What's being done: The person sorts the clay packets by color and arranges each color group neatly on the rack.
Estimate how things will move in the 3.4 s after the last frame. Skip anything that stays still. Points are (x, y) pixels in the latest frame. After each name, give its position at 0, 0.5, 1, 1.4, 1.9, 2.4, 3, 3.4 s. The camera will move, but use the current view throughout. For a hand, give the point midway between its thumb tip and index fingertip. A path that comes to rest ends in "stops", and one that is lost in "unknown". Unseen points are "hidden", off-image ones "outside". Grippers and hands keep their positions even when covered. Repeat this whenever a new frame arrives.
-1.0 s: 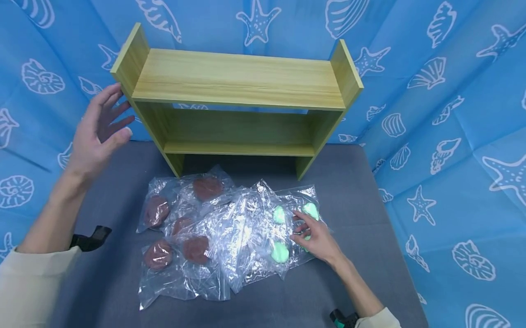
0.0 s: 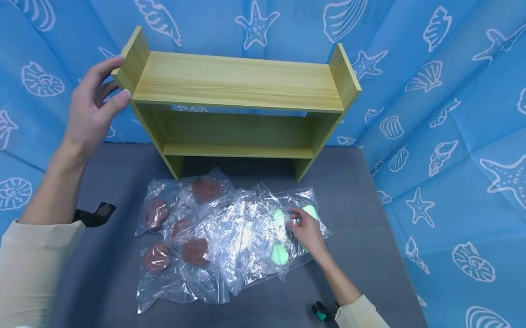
green clay in clear bag: (279, 217) (278, 218) (280, 211) (288, 199) (299, 187) (297, 179) (287, 150) (281, 109)
left hand: (130, 76) (129, 75) (131, 74) (134, 63) (138, 58) (135, 52) stops
right hand: (294, 216) (291, 214) (293, 207) (301, 195) (314, 184) (314, 178) (308, 152) (305, 113)

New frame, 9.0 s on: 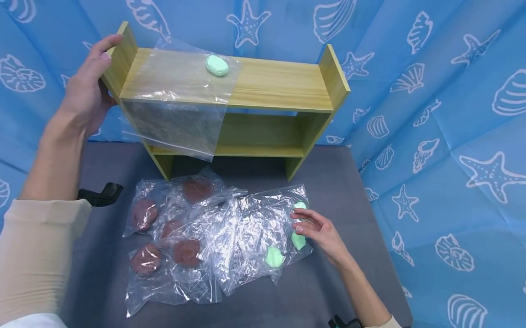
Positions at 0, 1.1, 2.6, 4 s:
green clay in clear bag: (275, 257) (275, 257) (285, 239) (310, 167)
right hand: (300, 220) (286, 248) (285, 236) (311, 165)

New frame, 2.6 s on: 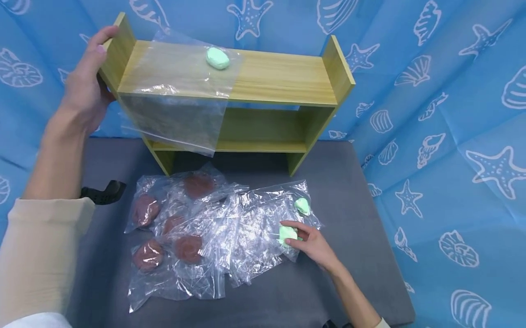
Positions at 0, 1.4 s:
green clay in clear bag: (288, 236) (314, 165)
right hand: (288, 232) (315, 161)

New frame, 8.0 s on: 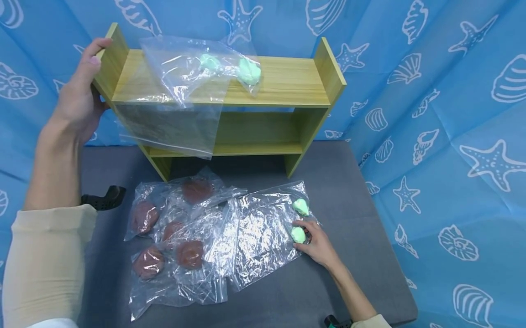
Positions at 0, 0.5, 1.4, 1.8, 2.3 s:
green clay in clear bag: (298, 235) (308, 228) (326, 197) (335, 177) (346, 153)
right hand: (298, 234) (307, 227) (331, 195) (340, 173) (354, 149)

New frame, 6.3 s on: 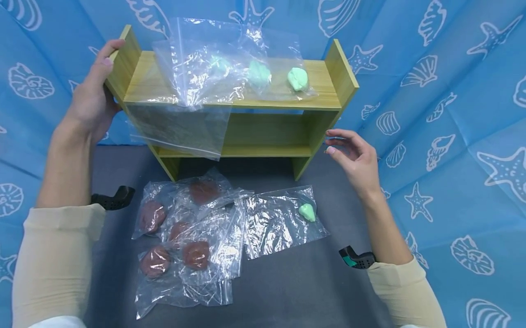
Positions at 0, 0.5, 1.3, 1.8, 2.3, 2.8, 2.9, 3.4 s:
green clay in clear bag: (307, 212) (307, 212) (307, 212) (307, 212) (306, 212) (306, 210) (307, 209) (320, 207)
right hand: (334, 141) (331, 168) (322, 193) (315, 205) (311, 211) (311, 209) (314, 209) (328, 203)

